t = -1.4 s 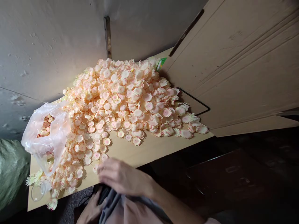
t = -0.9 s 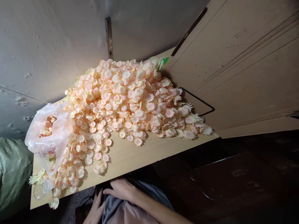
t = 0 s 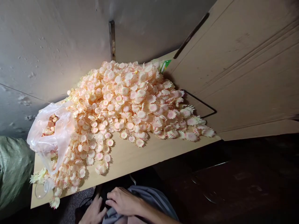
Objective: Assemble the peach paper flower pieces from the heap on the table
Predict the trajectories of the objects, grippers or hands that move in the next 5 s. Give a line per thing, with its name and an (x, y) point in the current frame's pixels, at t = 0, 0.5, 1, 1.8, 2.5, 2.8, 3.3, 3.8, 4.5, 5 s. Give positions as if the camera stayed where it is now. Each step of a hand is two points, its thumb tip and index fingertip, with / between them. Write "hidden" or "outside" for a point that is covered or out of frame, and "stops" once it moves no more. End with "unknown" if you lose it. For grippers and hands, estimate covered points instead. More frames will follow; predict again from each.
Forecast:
left hand: (108, 207)/(108, 197) (115, 198)/(116, 188) (105, 199)/(101, 189) (107, 205)/(110, 199) (106, 204)/(106, 199) unknown
right hand: (108, 203)/(111, 206) (114, 197)/(117, 203) (130, 186)/(131, 186) (154, 178)/(156, 175) (145, 188)/(144, 184) (88, 163)/(80, 164) (98, 133)/(94, 131) (107, 133)/(104, 131) (110, 128)/(105, 127) (106, 136)/(108, 133)

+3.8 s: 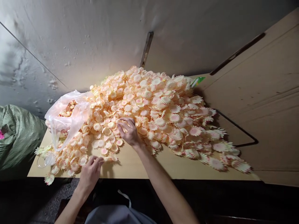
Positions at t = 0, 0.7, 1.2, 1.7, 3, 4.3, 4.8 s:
left hand: (101, 162)/(103, 160) (113, 125)/(111, 117) (103, 120)/(103, 119) (117, 130)/(116, 123) (105, 123)/(106, 119) (108, 122)/(108, 117) (68, 113)/(68, 110)
right hand: (119, 126)/(116, 124) (123, 124)/(118, 121) (117, 130)/(119, 129) (119, 126)/(121, 126) (117, 128)/(119, 117) (122, 124)/(122, 115) (124, 124)/(122, 117)

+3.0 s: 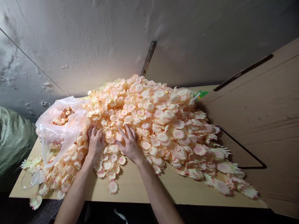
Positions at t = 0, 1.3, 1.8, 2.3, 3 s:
left hand: (103, 135)/(104, 129) (107, 135)/(107, 130) (63, 121)/(63, 118) unknown
right hand: (117, 141)/(118, 128) (122, 137)/(122, 127) (125, 138)/(122, 130) (125, 138)/(122, 133) (100, 160)/(98, 137)

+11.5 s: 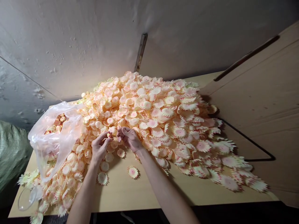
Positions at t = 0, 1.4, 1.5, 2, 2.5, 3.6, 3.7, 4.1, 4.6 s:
small peach paper flower bud: (113, 131) (111, 136) (111, 135) (107, 138) (112, 137) stops
left hand: (110, 139)/(109, 133) (111, 141)/(111, 134) (110, 141)/(111, 136) (110, 141)/(111, 136) (115, 143)/(113, 134) (112, 141)/(112, 133) stops
right hand: (122, 130)/(118, 132) (117, 135)/(115, 134) (118, 132)/(115, 134) (116, 137)/(117, 136) (115, 140)/(116, 136) (117, 135)/(118, 133) (117, 135)/(118, 133) (115, 137)/(118, 136) (114, 139)/(116, 136)

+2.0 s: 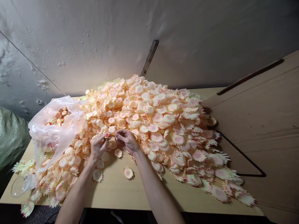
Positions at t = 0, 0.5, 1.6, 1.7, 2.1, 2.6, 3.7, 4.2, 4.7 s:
small peach paper flower bud: (107, 135) (112, 135) (114, 135) (114, 135) (114, 137) (112, 136) stops

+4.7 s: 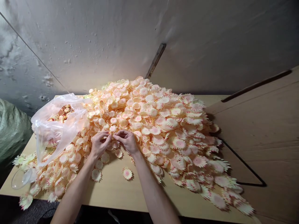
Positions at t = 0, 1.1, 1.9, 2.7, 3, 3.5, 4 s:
small peach paper flower bud: (112, 135) (113, 131) (113, 135) (112, 140) (113, 141) (105, 134) (111, 134)
peach paper flower petal piece: hidden hidden hidden hidden (130, 130) (130, 134) (117, 133)
left hand: (111, 136)/(112, 137) (109, 135)/(110, 137) (114, 140)/(110, 139) (114, 141)/(112, 144) (114, 142)/(110, 146) (107, 135)/(105, 132) (113, 140)/(110, 131)
right hand: (115, 137)/(117, 136) (118, 133)/(120, 131) (113, 137)/(114, 134) (118, 131)/(121, 133) (127, 127)/(126, 130) (122, 130)/(122, 129) (119, 134)/(119, 135)

